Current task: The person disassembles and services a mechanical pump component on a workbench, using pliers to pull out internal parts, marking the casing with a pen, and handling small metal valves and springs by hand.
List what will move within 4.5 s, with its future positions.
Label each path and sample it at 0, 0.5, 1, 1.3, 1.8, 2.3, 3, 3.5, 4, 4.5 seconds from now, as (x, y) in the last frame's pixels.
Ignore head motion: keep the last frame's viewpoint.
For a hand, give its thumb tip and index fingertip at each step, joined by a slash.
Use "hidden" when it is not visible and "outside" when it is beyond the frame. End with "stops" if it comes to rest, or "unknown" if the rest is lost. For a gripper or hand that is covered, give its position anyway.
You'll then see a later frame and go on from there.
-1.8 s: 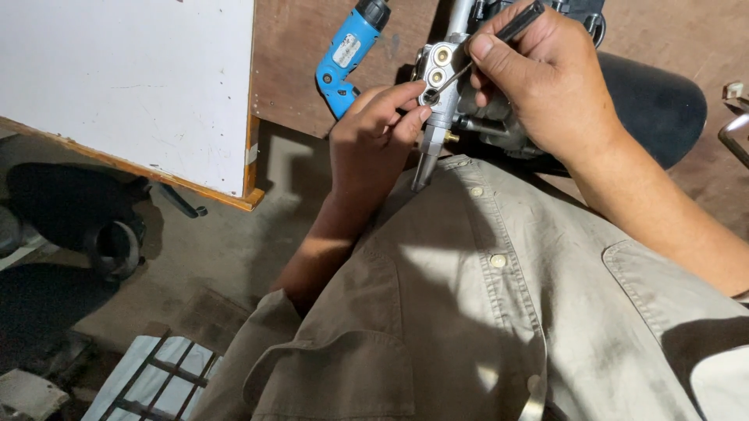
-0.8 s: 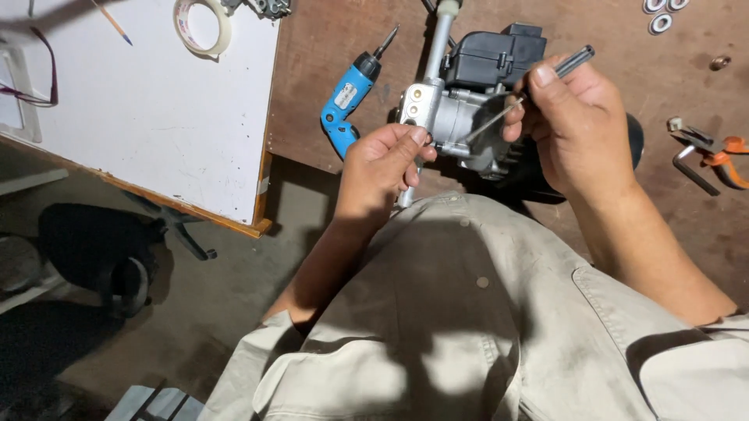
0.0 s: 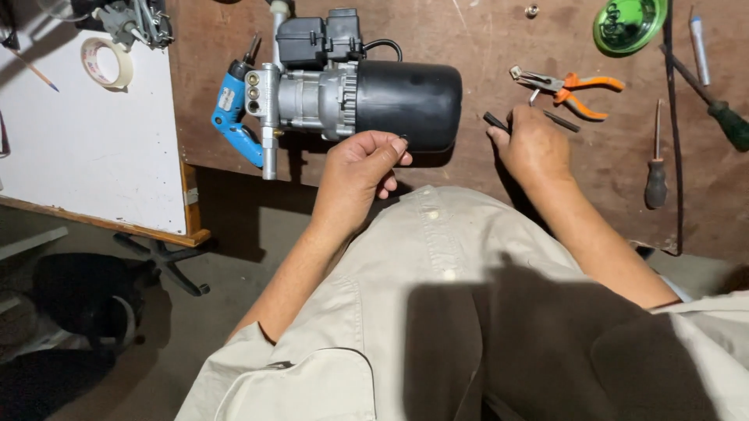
small black screwdriver: (497, 122) (514, 131) stops
metal valve plug: (515, 72) (515, 72) (515, 72) (515, 72) (537, 88) (568, 109) (573, 123) (573, 124) (579, 126) (580, 129)
small black O-ring: (403, 139) (505, 150) hidden hidden hidden (571, 125) hidden hidden hidden hidden
left hand: (401, 144)/(405, 147) (501, 151)/(505, 159) (534, 170)/(534, 159) (527, 159)/(517, 160) (485, 85)/(498, 70) (564, 106)/(563, 103) (576, 124)/(570, 116) (578, 133)/(576, 111) (577, 128)/(573, 117) (573, 133)/(571, 128)
right hand: (491, 134)/(513, 125) (509, 155)/(510, 139) (530, 155)/(528, 151) (547, 144)/(544, 157) (557, 143)/(562, 144) (588, 121)/(588, 112) (579, 121)/(579, 114) (577, 123)/(576, 119) (576, 133)/(584, 112) (573, 136)/(581, 118)

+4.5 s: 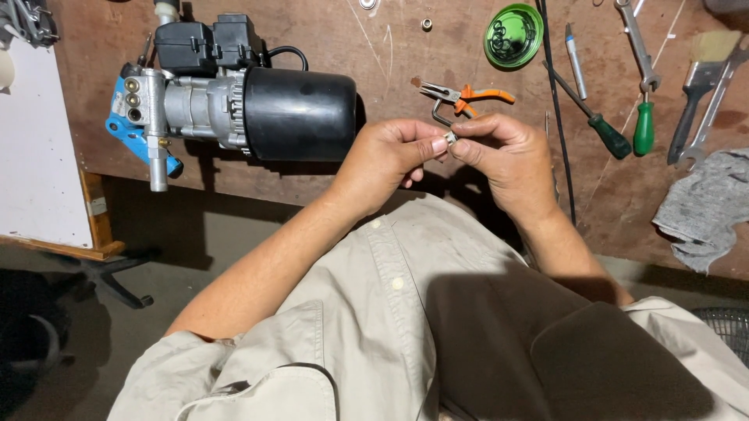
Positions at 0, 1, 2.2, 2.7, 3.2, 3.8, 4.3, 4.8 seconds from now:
metal valve plug: (449, 138) (452, 143) (449, 116) (444, 32) stops
metal valve plug: (426, 23) (426, 23) (426, 23) (426, 23) (421, 18) (412, 119) (409, 132) (404, 135)
left hand: (446, 141)/(449, 136) (447, 139)/(454, 142) (427, 141)/(428, 119) (366, 201)/(365, 189) (357, 191)/(361, 180) (414, 127)/(420, 115) (410, 140)/(411, 126) (402, 144)/(404, 131)
right hand: (449, 144)/(457, 126) (451, 148)/(459, 136) (450, 119)/(450, 104) (442, 41)/(454, 33) (426, 27)/(437, 19) (410, 133)/(424, 109) (408, 143)/(421, 121) (404, 140)/(410, 122)

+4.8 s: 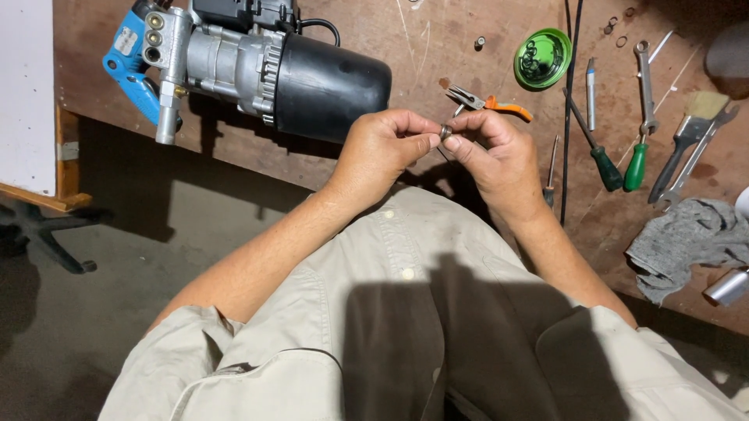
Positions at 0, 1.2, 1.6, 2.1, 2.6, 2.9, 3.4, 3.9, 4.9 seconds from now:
L-shaped hex key: (458, 112) (458, 112) (458, 112) (458, 112) (458, 112) (458, 112) (458, 112) (458, 112) (404, 78)
metal valve plug: (446, 132) (443, 138) (443, 141) (487, 55) stops
left hand: (436, 141)/(439, 129) (435, 137)/(438, 132) (432, 134)/(435, 138) (348, 187)/(355, 188) (324, 231)/(325, 232) (298, 247)/(296, 255) (251, 244)/(243, 237) (147, 152)/(149, 143) (169, 95)/(148, 37)
right hand: (441, 137)/(449, 121) (445, 130)/(439, 153) (438, 148)/(447, 126) (487, 65)/(492, 56) (478, 127)/(488, 109) (459, 188)/(468, 184) (476, 204)/(484, 211) (529, 169)/(539, 177) (371, 88)/(371, 102)

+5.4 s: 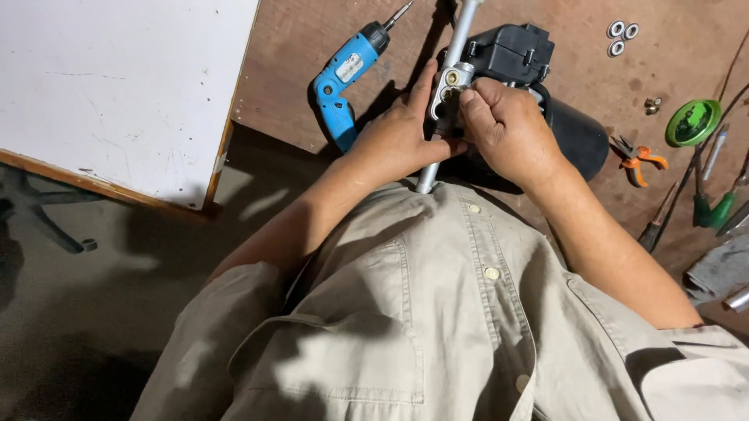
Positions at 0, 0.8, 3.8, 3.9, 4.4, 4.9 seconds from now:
L-shaped hex key: (459, 91) (454, 96) hidden hidden (452, 38) (485, 100)
pump with black motor housing: (521, 108) (524, 114) (491, 142) (513, 125) stops
left hand: (465, 147)/(433, 58) (472, 162)/(435, 58) (410, 131)/(409, 91) (397, 129)/(387, 94) (432, 91)/(434, 69) (440, 96)/(454, 77)
right hand: (468, 94)/(484, 124) (465, 100)/(471, 131) (416, 60)/(392, 41) (396, 141)/(406, 139) (444, 61)/(459, 69) (489, 103)/(501, 93)

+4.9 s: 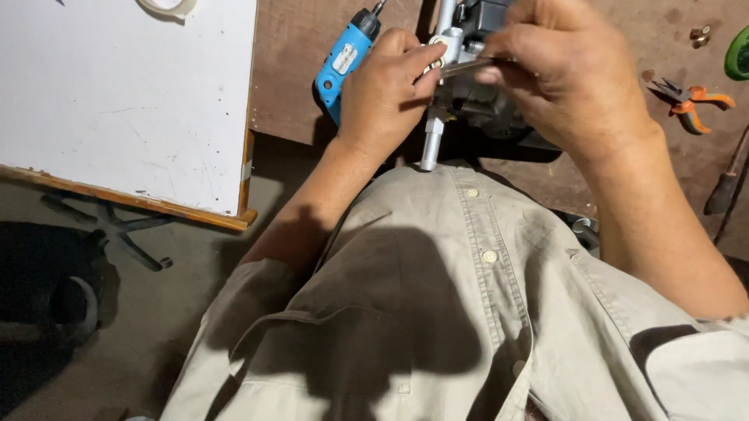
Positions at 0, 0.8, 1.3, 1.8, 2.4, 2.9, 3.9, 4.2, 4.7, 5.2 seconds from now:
L-shaped hex key: (470, 66) (588, 158) (589, 158) (596, 154) stops
metal valve plug: (437, 63) hidden hidden (421, 69) (427, 64) (434, 61) (508, 41) (538, 30) (574, 51) (589, 62)
left hand: (432, 72)/(443, 50) (447, 45)/(399, 83) (416, 44)/(404, 77) (423, 70)/(417, 66) (420, 74)/(417, 63) (426, 62)/(426, 61) (514, 53)/(501, 55) (547, 43)/(540, 35) (583, 60)/(569, 52) (597, 66)/(586, 63)
right hand: (476, 68)/(487, 55) (588, 139)/(602, 147) (587, 144)/(601, 150) (604, 143)/(605, 141) (624, 108)/(616, 104) (633, 77)/(616, 73) (512, 53)/(512, 36) (534, 46)/(537, 26) (571, 60)/(575, 40) (595, 63)/(586, 52)

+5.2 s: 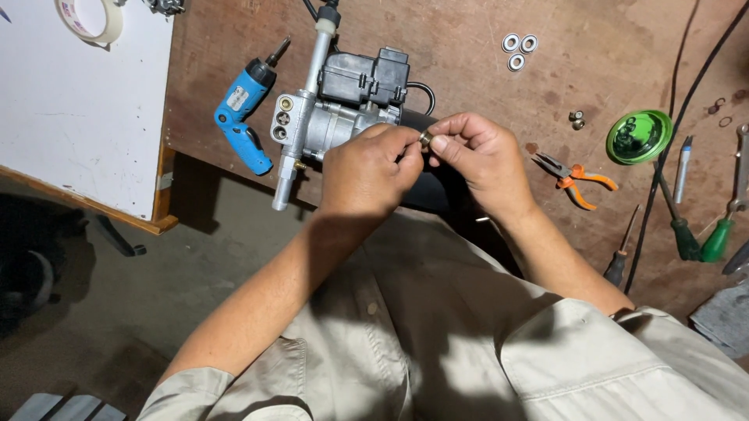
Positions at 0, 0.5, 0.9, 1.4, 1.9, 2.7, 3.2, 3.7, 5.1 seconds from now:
pump with black motor housing: (369, 129) (369, 129) (369, 129) (369, 129) (369, 129) (369, 129) (369, 129) (369, 129) (360, 148)
metal valve plug: (425, 138) (427, 155) (427, 159) (425, 161) (427, 158) (429, 156) (439, 166) (549, 102) (489, 99)
left hand: (421, 144)/(421, 139) (427, 163)/(429, 144) (425, 163)/(426, 147) (421, 166)/(419, 157) (429, 162)/(424, 152) (425, 150)/(427, 162) (434, 154)/(427, 175) (387, 170)/(399, 172) (269, 151)/(276, 131)
right hand: (432, 139)/(432, 127) (431, 161)/(434, 147) (439, 146)/(429, 150) (435, 146)/(426, 157) (437, 150)/(429, 151) (430, 163)/(424, 147) (425, 172)/(426, 151) (539, 110)/(549, 95) (426, 151)/(449, 131)

